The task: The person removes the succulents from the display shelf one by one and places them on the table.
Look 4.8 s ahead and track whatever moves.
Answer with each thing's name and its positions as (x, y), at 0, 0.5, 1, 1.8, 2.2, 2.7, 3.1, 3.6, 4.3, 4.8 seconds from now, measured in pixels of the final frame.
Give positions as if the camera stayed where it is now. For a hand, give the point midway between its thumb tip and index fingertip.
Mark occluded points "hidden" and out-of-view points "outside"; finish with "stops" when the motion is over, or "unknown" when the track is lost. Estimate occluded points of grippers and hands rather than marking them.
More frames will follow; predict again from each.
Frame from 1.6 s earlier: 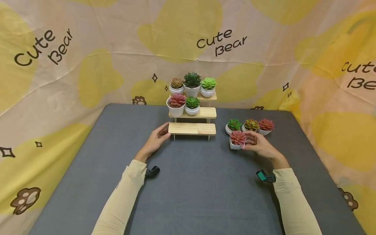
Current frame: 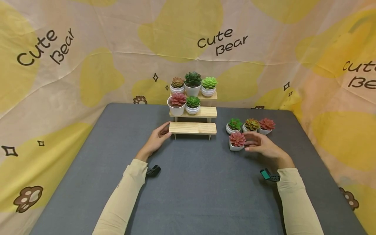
green succulent in round ribbed pot: (193, 105) (193, 105) (193, 105) (193, 105) (193, 105) (193, 105) (194, 106) (203, 105) (231, 112) (249, 123)
right hand: (242, 141) (250, 132) (235, 118) (198, 105) (192, 105) (192, 104) (192, 105) (201, 104) (230, 112) (248, 123)

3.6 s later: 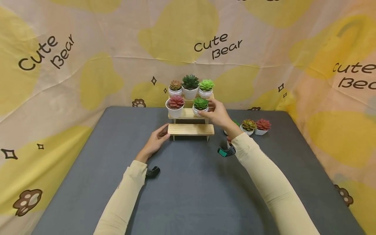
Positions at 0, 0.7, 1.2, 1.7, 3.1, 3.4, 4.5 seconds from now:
green succulent in round ribbed pot: (200, 107) (228, 113) (245, 124) (253, 131) (251, 142) stops
right hand: (199, 106) (227, 113) (244, 124) (253, 132) (251, 142) (253, 140) (223, 117)

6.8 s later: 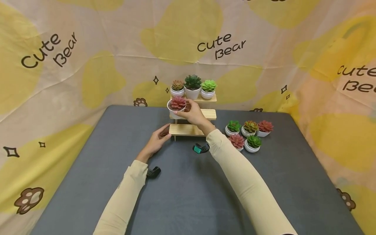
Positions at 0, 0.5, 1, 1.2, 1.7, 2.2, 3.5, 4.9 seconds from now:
red succulent in large round pot: (177, 106) (178, 108) (186, 110) (191, 112) (201, 116) (214, 120) (255, 124) (278, 132)
right hand: (176, 106) (177, 106) (184, 109) (189, 111) (199, 116) (212, 120) (254, 124) (277, 133)

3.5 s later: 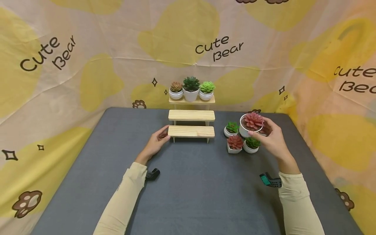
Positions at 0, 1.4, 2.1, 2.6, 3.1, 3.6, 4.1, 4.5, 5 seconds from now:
red succulent in large round pot: (251, 125) (272, 132) (269, 140) stops
right hand: (251, 125) (275, 134) (272, 142) (271, 143) (273, 142) (282, 131) (259, 117) (236, 106) (217, 95)

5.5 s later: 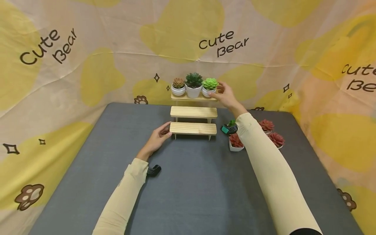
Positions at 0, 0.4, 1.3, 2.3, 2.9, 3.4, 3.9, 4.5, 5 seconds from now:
lime green succulent in white pot: (210, 87) (210, 88) (217, 86) (229, 95) (237, 106) (239, 119) (241, 135) (244, 148) (244, 156)
right hand: (211, 87) (207, 87) (214, 86) (227, 96) (234, 107) (236, 119) (239, 135) (241, 148) (241, 156)

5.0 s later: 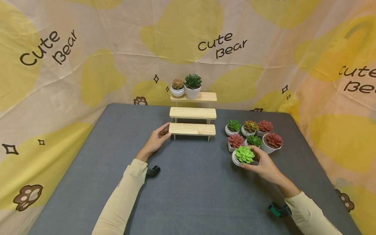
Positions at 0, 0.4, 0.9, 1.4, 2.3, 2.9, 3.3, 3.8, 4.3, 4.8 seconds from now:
right hand: (240, 157) (239, 161) (238, 162) (237, 162) (246, 151) (233, 129) (220, 120) (209, 107) (203, 95) (199, 86)

